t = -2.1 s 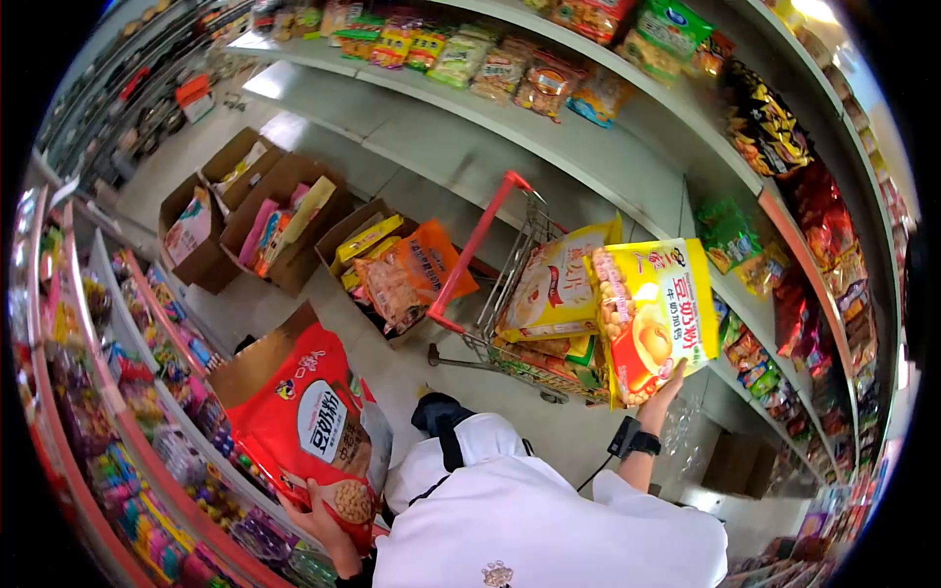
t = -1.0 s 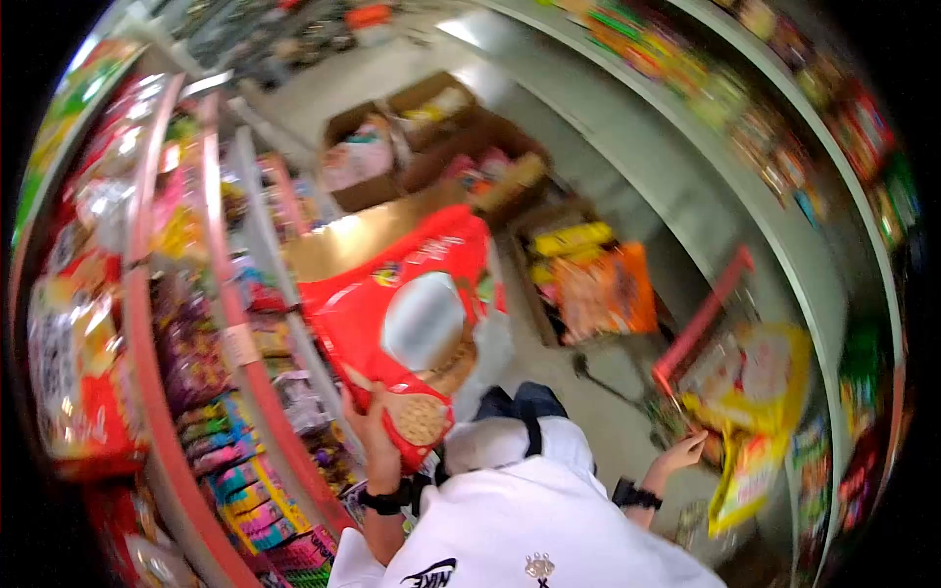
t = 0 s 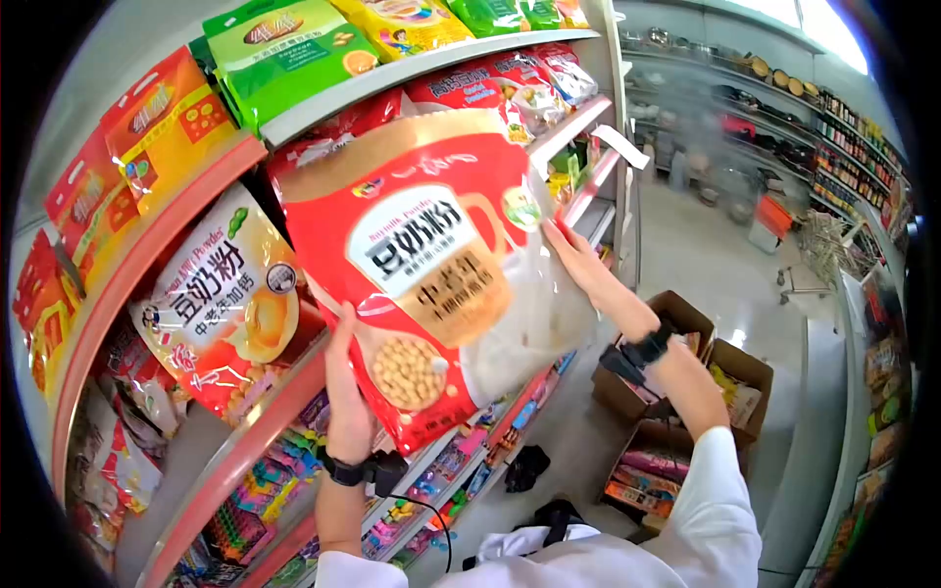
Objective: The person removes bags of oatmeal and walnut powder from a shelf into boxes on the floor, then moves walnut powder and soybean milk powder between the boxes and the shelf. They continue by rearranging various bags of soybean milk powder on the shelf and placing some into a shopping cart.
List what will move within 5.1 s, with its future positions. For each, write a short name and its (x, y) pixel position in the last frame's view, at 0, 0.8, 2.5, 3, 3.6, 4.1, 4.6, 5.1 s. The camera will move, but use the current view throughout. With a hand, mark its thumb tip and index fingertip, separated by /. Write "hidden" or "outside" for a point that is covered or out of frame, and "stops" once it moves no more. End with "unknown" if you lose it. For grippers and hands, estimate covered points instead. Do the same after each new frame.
red and silver soy milk powder bag: (438, 272) (372, 201) hidden (376, 180) stops
pink and teal lotus root powder bag: (646, 359) (646, 359) (646, 359) (646, 359) (646, 359) (641, 365) (632, 350) (610, 354)
left hand: (353, 316)/(376, 307) (297, 187)/(299, 227) unknown
right hand: (552, 232)/(550, 227) (440, 115)/(435, 124) unknown

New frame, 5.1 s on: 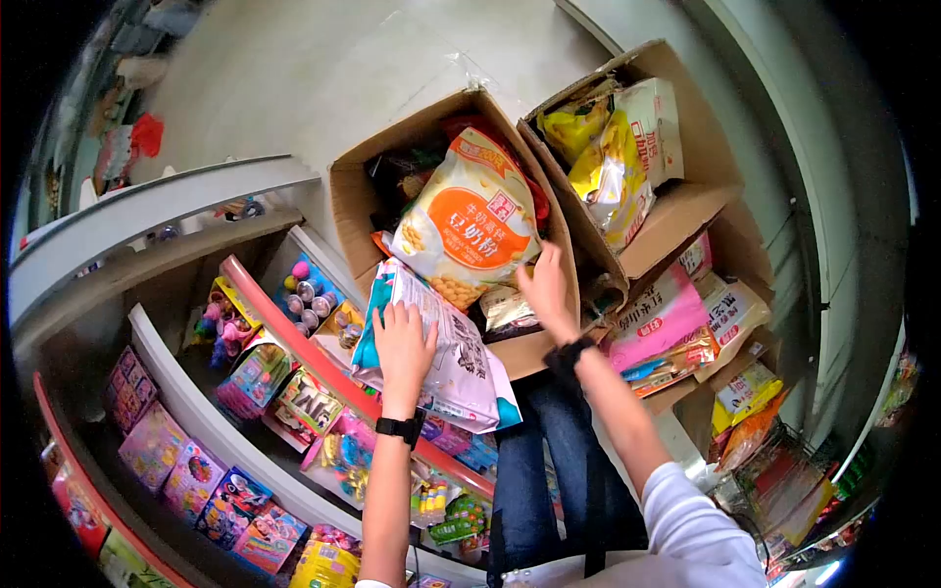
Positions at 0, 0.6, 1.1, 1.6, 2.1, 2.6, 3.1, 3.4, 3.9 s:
pink and teal lotus root powder bag: (437, 353) (426, 364) (384, 343) (412, 279) stops
cream and orange soybean powder bag: (470, 220) (421, 273) (439, 318) (425, 385) (507, 578) outside outside outside outside
left hand: (432, 322)/(413, 310) (419, 325)/(410, 332) (441, 360)/(440, 361) (451, 443)/(453, 430) outside unknown
right hand: (518, 268)/(537, 252) (470, 358)/(478, 359) (458, 416)/(464, 413) (507, 520)/(522, 490) (598, 517)/(623, 490) outside outside outside outside

